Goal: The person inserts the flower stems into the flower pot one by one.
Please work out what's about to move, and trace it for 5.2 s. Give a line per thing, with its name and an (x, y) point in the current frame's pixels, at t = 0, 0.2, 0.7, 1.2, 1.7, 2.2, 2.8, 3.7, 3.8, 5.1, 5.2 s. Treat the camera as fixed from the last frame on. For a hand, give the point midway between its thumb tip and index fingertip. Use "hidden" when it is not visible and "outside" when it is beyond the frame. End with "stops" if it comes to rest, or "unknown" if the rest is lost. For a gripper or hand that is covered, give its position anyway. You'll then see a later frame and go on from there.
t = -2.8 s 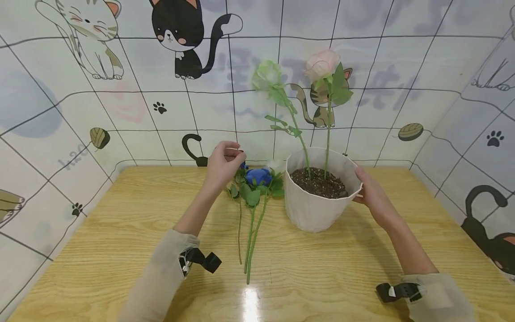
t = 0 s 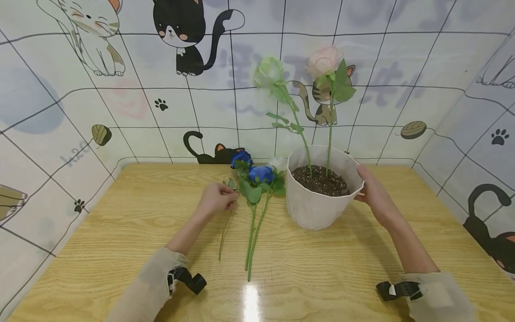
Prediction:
dark blue rose with thin stem: (241, 161) (239, 158) (238, 144) (238, 126) (230, 101) (210, 75) (211, 40) (258, 46) (267, 53) (258, 93) (260, 93)
left hand: (240, 196) (237, 195) (235, 187) (238, 178) (241, 159) (241, 139) (251, 114) (287, 117) (290, 122) (287, 146) (287, 146)

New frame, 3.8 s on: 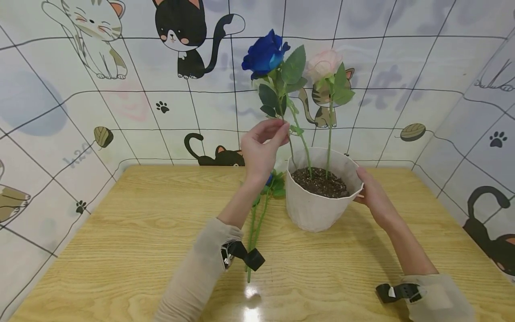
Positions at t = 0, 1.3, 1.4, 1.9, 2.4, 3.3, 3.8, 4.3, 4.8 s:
dark blue rose with thin stem: (266, 56) (258, 95) (260, 96) (257, 104) stops
left hand: (290, 124) (287, 148) (287, 148) (288, 152) (289, 152) (280, 154) (266, 162) (253, 174) (248, 190)

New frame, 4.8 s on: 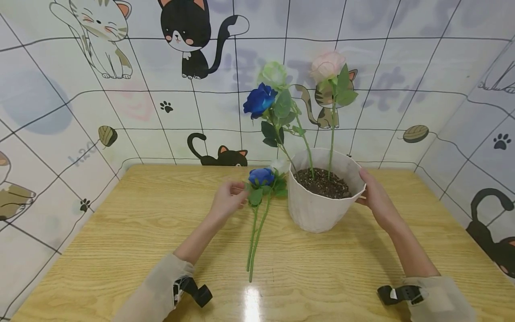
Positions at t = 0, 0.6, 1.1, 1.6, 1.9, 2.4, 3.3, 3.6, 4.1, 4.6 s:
bright blue rose with green stem: (262, 178) (262, 178) (261, 178) (264, 180) (265, 180) (256, 165) (220, 135) (215, 128) (199, 109) (176, 92)
left hand: (250, 190) (257, 207) (261, 213) (258, 216) (255, 216) (250, 204) (239, 177) (238, 172) (235, 158) (234, 141)

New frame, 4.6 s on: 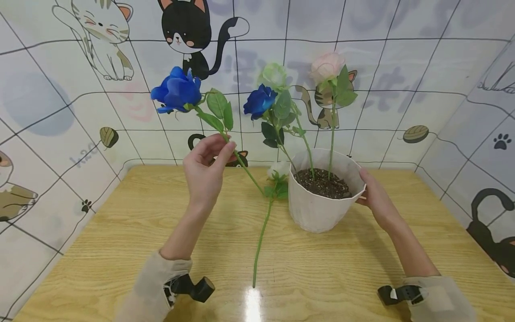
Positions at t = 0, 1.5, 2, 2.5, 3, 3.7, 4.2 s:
bright blue rose with green stem: (177, 93) (248, 75) (272, 89) (273, 100) (270, 111) (259, 121) (255, 123)
left hand: (235, 142) (293, 129) (302, 140) (304, 149) (301, 155) (294, 161) (294, 160)

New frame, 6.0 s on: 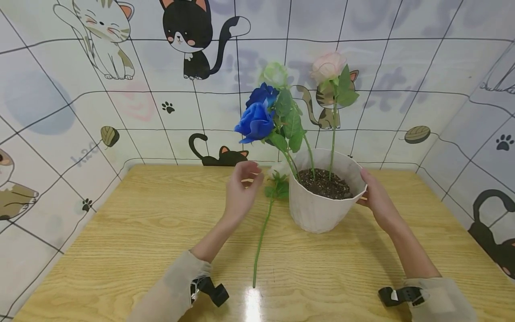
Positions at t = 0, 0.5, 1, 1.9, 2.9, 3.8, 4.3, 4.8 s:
white rose with green stem: (280, 171) (280, 171) (280, 171) (279, 171) (263, 152) (222, 117) (200, 89) (194, 61)
left hand: (263, 170) (257, 182) (264, 195) (274, 208) (263, 196) (242, 169) (229, 153) (231, 145)

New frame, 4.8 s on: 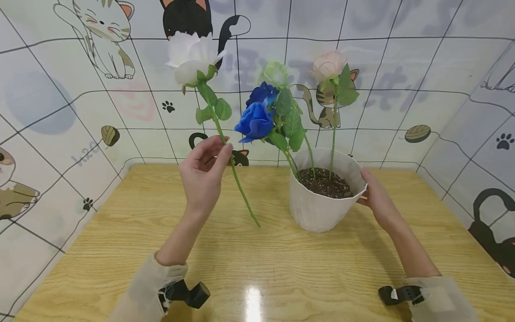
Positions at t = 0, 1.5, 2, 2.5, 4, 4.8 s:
white rose with green stem: (194, 60) (288, 8) (322, 43) (324, 70) (341, 108) (303, 126)
left hand: (231, 144) (315, 112) (322, 134) (324, 145) (329, 173) (321, 178)

